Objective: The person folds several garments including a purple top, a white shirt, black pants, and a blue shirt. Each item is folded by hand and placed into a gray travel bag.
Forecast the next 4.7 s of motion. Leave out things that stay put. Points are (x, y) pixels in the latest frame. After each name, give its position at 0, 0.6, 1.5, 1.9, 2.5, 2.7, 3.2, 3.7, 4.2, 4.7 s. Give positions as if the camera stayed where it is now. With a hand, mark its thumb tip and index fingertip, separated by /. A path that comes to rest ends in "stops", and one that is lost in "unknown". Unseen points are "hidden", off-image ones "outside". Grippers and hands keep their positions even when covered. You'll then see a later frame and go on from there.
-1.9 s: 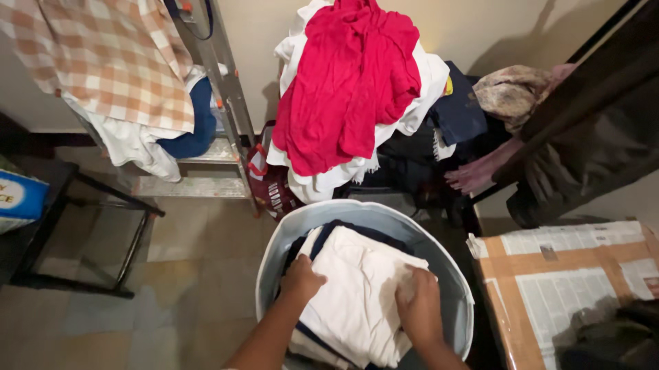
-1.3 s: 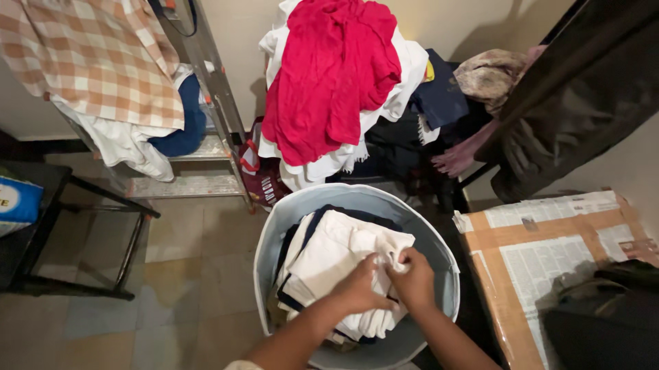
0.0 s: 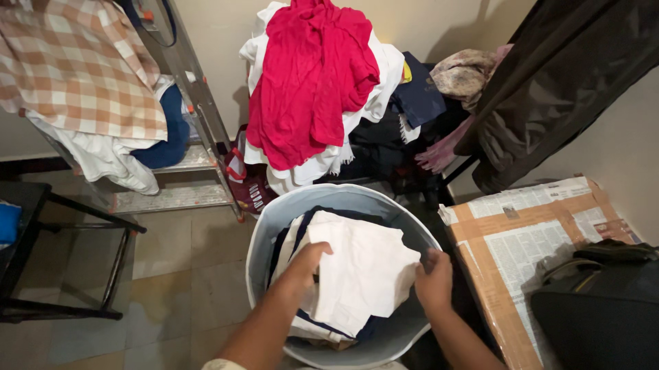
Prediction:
white pants: (358, 271) (323, 264) (348, 267) (349, 264) (351, 267) (345, 265) (534, 14) outside (430, 270) (391, 318)
left hand: (331, 250)/(337, 248) (262, 234)/(267, 220) (316, 239)/(312, 223) (327, 237)/(322, 227) (321, 234)/(318, 223) (340, 214)/(342, 204) outside outside (376, 254)/(352, 237) outside/(368, 346)
right hand: (417, 263)/(426, 250) (389, 278)/(402, 258) (393, 261)/(406, 264) (384, 253)/(389, 249) (400, 260)/(407, 245) (343, 264)/(362, 216) (572, 23)/outside outside (495, 250)/(481, 223) (409, 360)/(384, 353)

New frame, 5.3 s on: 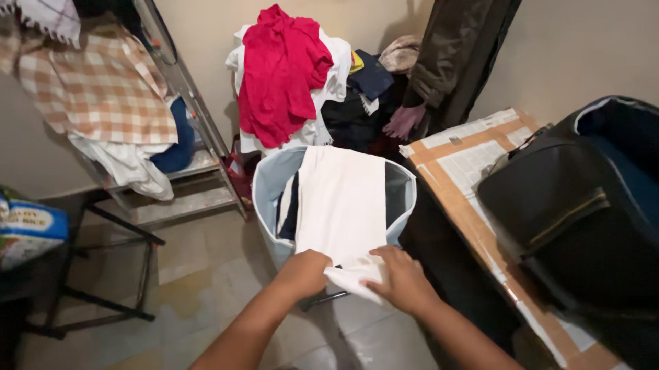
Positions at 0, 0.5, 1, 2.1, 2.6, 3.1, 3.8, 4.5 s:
white pants: (342, 218) (346, 220) (342, 215) (333, 210) (341, 206) (342, 211) (343, 203) (345, 198)
left hand: (320, 278)/(329, 274) (314, 267)/(328, 240) (327, 273)/(334, 263) (314, 257)/(321, 257) (329, 260)/(339, 247) (339, 280)/(331, 258) (327, 254)/(333, 241) (321, 231)/(331, 226)
right hand: (366, 282)/(371, 255) (374, 277)/(362, 270) (365, 266)/(361, 254) (347, 275)/(339, 260) (361, 263)/(352, 247) (349, 274)/(343, 249) (353, 260)/(347, 240) (357, 246)/(347, 230)

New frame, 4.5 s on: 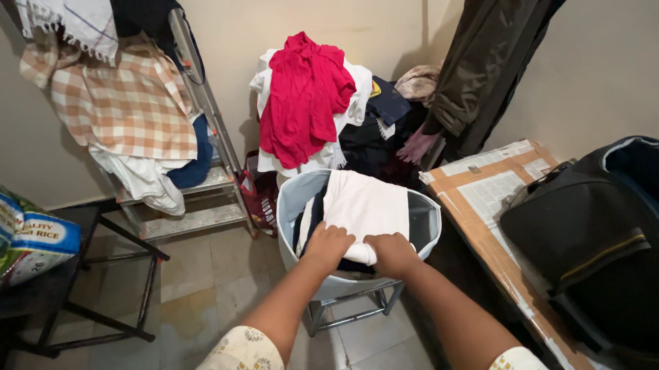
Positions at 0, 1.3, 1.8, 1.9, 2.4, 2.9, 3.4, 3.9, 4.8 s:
white pants: (367, 214) (365, 207) (397, 127) (406, 107) (365, 219) (364, 218) (363, 212) (365, 210) (362, 205)
left hand: (342, 245)/(352, 240) (347, 231)/(360, 219) (372, 114)/(387, 100) (378, 98)/(394, 83) (345, 263)/(355, 243) (352, 279)/(348, 254) (349, 259)/(354, 243) (355, 246)/(357, 232) (348, 235)/(355, 215)
right hand: (377, 262)/(367, 245) (376, 246)/(371, 217) (421, 126)/(418, 108) (425, 114)/(425, 85) (378, 276)/(371, 247) (374, 272)/(367, 245) (366, 263)/(364, 234) (375, 253)/(368, 226) (368, 235)/(368, 215)

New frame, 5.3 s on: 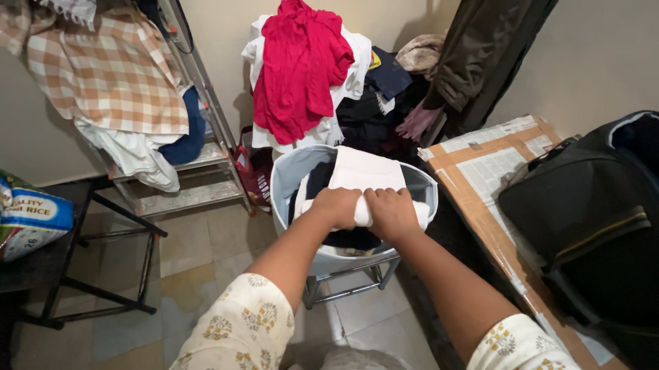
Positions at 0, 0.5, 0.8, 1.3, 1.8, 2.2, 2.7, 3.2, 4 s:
white pants: (366, 187) (370, 192) (368, 192) (368, 198) (370, 210) (371, 221) (373, 233) (375, 233) (378, 232)
left hand: (352, 220)/(358, 201) (347, 230)/(354, 216) (355, 224)/(366, 202) (351, 236)/(361, 212) (353, 247)/(361, 222) (361, 251)/(360, 227) (361, 251)/(364, 211) (364, 254)/(370, 210) (367, 246)/(371, 205)
right hand: (372, 223)/(371, 200) (366, 242)/(367, 208) (372, 238)/(371, 213) (369, 247)/(369, 217) (373, 253)/(374, 224) (374, 254)/(374, 221) (378, 258)/(372, 217) (374, 256)/(375, 220) (391, 254)/(377, 206)

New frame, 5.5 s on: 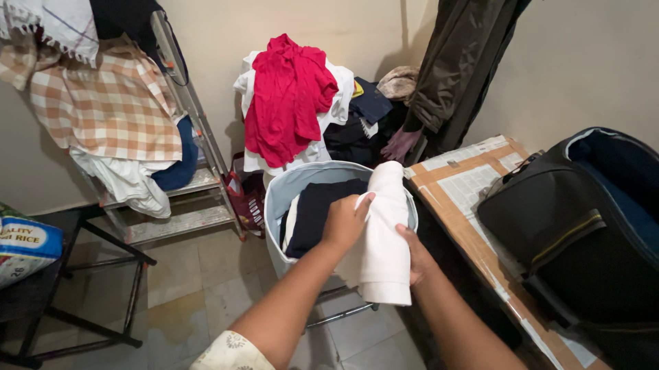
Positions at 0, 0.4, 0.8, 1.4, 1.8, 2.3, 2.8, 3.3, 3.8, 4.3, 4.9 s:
white pants: (384, 234) (368, 250) (381, 250) (368, 258) (393, 202) (378, 230) (386, 204) (355, 235) (353, 228) (378, 221) (368, 236)
left hand: (374, 197)/(365, 211) (369, 198)/(345, 201) (367, 211)/(349, 216) (343, 212)/(334, 208) (387, 177)/(394, 194) (324, 189)/(335, 195) (351, 192)/(369, 208) (335, 209)/(360, 213) (326, 204)/(354, 204) (330, 206)/(319, 203) (367, 208)/(380, 222)
right hand: (399, 228)/(376, 230) (392, 248)/(374, 248) (412, 232)/(378, 227) (378, 243)/(371, 244) (387, 195)/(391, 186) (385, 196)/(372, 204) (384, 184)/(411, 194) (352, 217)/(361, 218) (352, 222)/(347, 226) (378, 211)/(385, 210) (374, 213)/(361, 219)

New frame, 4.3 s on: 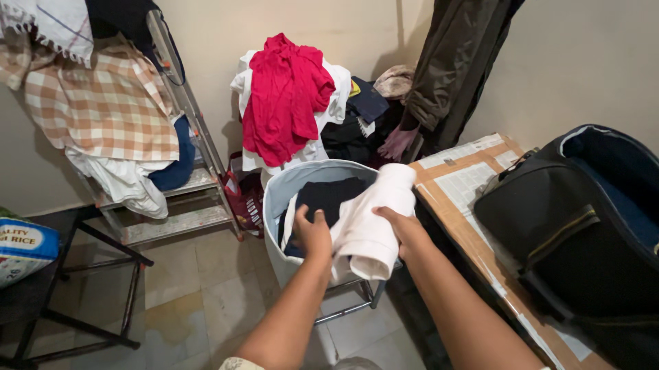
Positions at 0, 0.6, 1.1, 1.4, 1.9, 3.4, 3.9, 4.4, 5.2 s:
white pants: (375, 221) (365, 236) (408, 232) (496, 238) outside (656, 293) (632, 303) (656, 293) (653, 300)
left hand: (326, 207)/(316, 205) (364, 208)/(377, 222) (396, 212)/(419, 225) (488, 222)/(505, 234) outside/(633, 249) (645, 279)/outside (591, 282)/(618, 280) (628, 310)/(656, 289) (616, 321)/(627, 282)
right hand: (375, 211)/(382, 210) (370, 213)/(358, 219) (420, 216)/(407, 221) (516, 222)/(493, 219) outside outside outside outside (657, 325)/(653, 291)

